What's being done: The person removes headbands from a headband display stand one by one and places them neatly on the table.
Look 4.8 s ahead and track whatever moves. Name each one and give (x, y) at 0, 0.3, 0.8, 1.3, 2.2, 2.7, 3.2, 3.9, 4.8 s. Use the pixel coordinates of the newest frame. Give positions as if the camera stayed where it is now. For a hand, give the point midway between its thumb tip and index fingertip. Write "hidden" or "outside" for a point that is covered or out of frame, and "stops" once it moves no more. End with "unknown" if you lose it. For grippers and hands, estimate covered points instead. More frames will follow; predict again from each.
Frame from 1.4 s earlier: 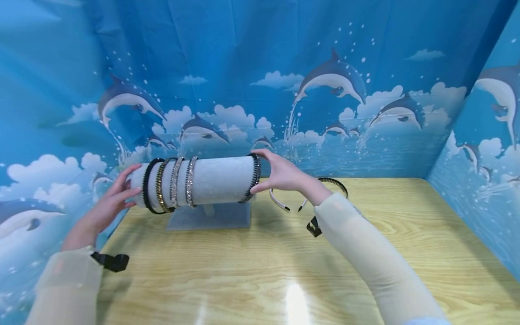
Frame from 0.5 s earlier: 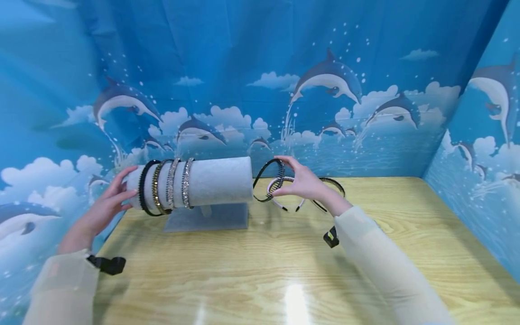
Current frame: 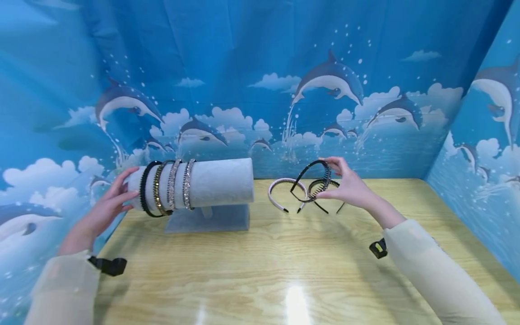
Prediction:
black toothed headband: (317, 181) (342, 187) (368, 191) (378, 202) (367, 209) (371, 216) (376, 216) (374, 212) (376, 197)
right hand: (321, 177) (346, 182) (372, 182) (372, 190) (359, 206) (361, 206) (385, 229) (382, 231) (364, 212)

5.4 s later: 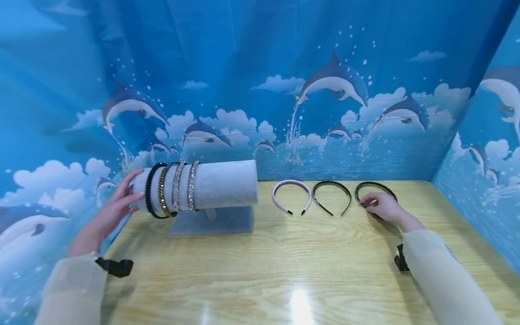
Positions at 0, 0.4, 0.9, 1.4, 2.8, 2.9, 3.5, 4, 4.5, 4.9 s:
silver rhinestone headband: (192, 186) (192, 186) (192, 186) (192, 186) (192, 185) (192, 185) (196, 185) (213, 185) (228, 185) (241, 185)
right hand: (364, 207) (358, 198) (319, 171) (259, 159) (190, 173) (187, 173) (189, 175) (206, 176) (224, 176) (236, 175)

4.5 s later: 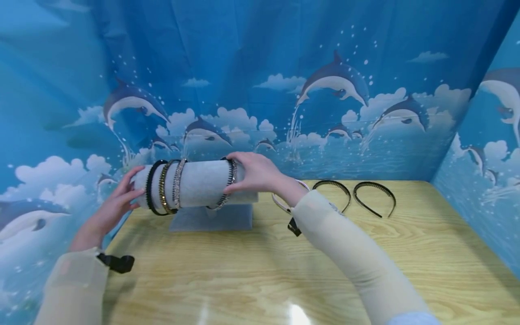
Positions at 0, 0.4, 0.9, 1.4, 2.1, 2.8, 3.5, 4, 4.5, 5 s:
silver rhinestone headband: (228, 183) (241, 183) (248, 182) (244, 182) (248, 181) (259, 181) (259, 181) (267, 182) (280, 190) (316, 191)
right hand: (224, 174) (237, 173) (244, 172) (239, 174) (243, 172) (254, 174) (253, 175) (261, 178) (281, 184) (315, 184)

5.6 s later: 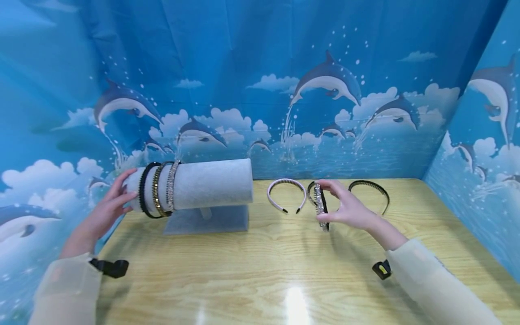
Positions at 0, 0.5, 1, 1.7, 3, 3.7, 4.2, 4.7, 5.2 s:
silver rhinestone headband: (321, 206) (308, 217) (297, 232) (291, 242) (299, 249) (297, 249) (291, 239) (290, 236) (288, 242)
right hand: (315, 199) (299, 214) (287, 231) (280, 242) (302, 227) (306, 230) (307, 232) (307, 231) (287, 196)

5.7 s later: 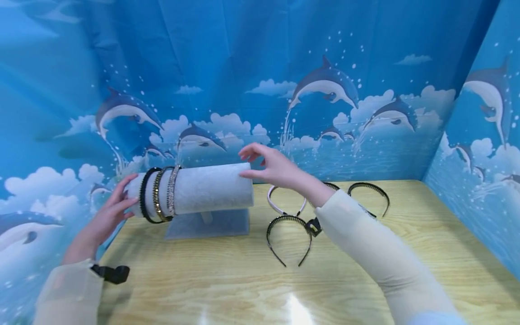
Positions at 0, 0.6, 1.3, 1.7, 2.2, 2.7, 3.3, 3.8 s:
pinkish silver rhinestone headband: (171, 190) (171, 190) (171, 190) (174, 191) (190, 189) (213, 188) (233, 186) (239, 186)
right hand: (239, 165) (183, 177) (165, 176) (168, 179) (184, 180) (208, 177) (228, 176) (234, 176)

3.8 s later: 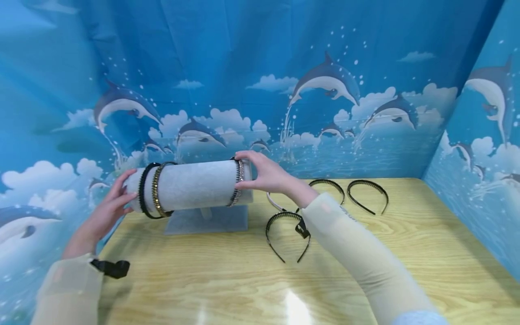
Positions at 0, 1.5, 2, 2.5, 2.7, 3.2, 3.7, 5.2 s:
pinkish silver rhinestone headband: (239, 182) (246, 181) (250, 181) (261, 184) (269, 190) (314, 198) (349, 214) (340, 235)
right hand: (234, 172) (240, 175) (244, 174) (257, 178) (269, 185) (314, 195) (348, 206) (329, 232)

